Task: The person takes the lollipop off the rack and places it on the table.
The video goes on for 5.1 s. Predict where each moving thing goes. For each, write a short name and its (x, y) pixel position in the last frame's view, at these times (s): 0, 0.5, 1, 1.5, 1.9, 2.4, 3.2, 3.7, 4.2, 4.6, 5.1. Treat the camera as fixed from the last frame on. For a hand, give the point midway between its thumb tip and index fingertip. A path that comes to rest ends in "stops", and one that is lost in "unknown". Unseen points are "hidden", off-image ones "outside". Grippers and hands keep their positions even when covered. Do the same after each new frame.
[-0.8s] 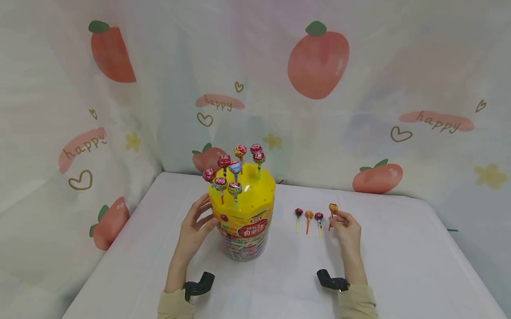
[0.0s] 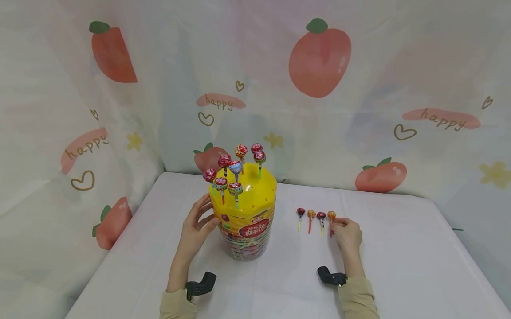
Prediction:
right hand: (342, 222) (342, 224) (344, 224) (343, 220) (338, 222) (330, 215) (306, 195) (293, 178) (278, 166) (271, 165) (270, 165)

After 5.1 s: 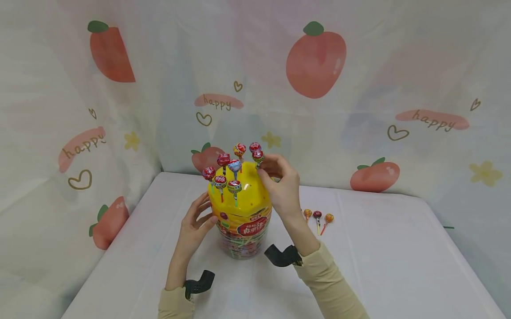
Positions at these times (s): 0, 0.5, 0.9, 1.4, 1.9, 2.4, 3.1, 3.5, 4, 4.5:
green lollipop with red top: (258, 157) (265, 154) (278, 162) (297, 180) (309, 193) (324, 196) (341, 207) (339, 214) (341, 218) (337, 222)
right hand: (268, 164) (273, 161) (286, 168) (303, 185) (315, 197) (330, 202) (347, 211) (349, 219) (351, 224) (350, 226)

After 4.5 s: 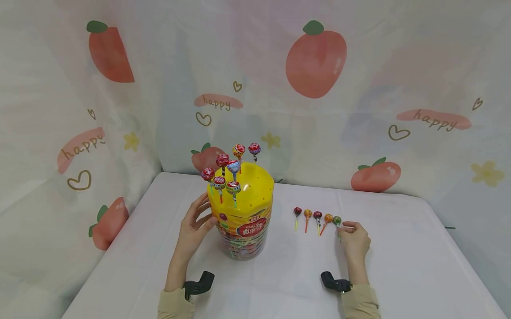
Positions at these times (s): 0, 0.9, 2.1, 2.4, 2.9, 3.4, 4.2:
right hand: (351, 227) (349, 217) (303, 207) (286, 205) (261, 203) (248, 194) (244, 192)

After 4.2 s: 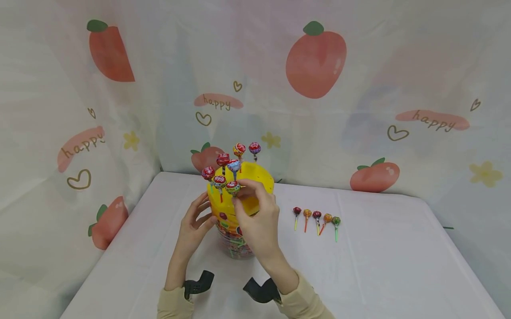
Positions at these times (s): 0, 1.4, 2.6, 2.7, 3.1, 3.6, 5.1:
green lollipop with red top: (233, 189) (271, 193) (326, 196) (331, 196) (345, 199) (350, 209) (347, 223)
right hand: (244, 191) (281, 194) (335, 198) (339, 198) (353, 201) (360, 210) (358, 225)

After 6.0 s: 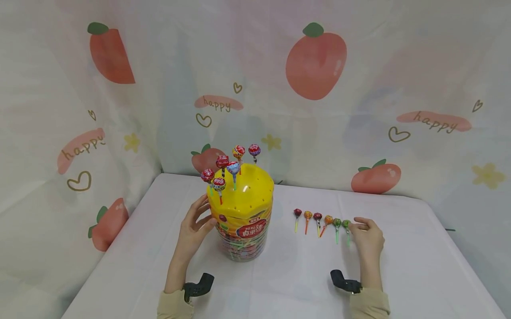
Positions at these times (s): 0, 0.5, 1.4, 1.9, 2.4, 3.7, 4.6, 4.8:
purple lollipop with red top: (254, 152) (254, 152) (254, 152) (254, 152) (254, 152) (255, 151) (265, 145) (273, 148)
right hand: (362, 221) (357, 210) (334, 190) (308, 177) (288, 167) (264, 156) (273, 150) (280, 152)

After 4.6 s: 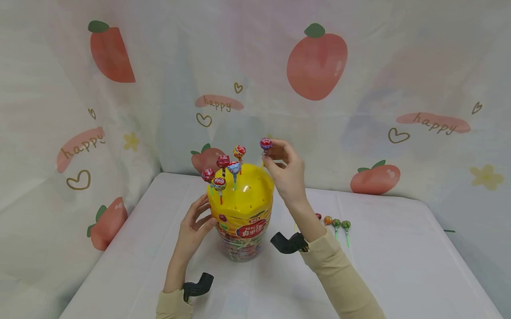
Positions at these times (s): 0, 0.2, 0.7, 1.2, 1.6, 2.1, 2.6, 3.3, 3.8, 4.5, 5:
purple lollipop with red top: (266, 145) (274, 148) (287, 167) (293, 192) (299, 207) (300, 216) (300, 225) (297, 235) (296, 236) (296, 240) (296, 240)
right hand: (274, 150) (280, 153) (294, 172) (301, 196) (306, 211) (309, 220) (310, 230) (308, 239) (307, 239) (308, 235) (303, 225)

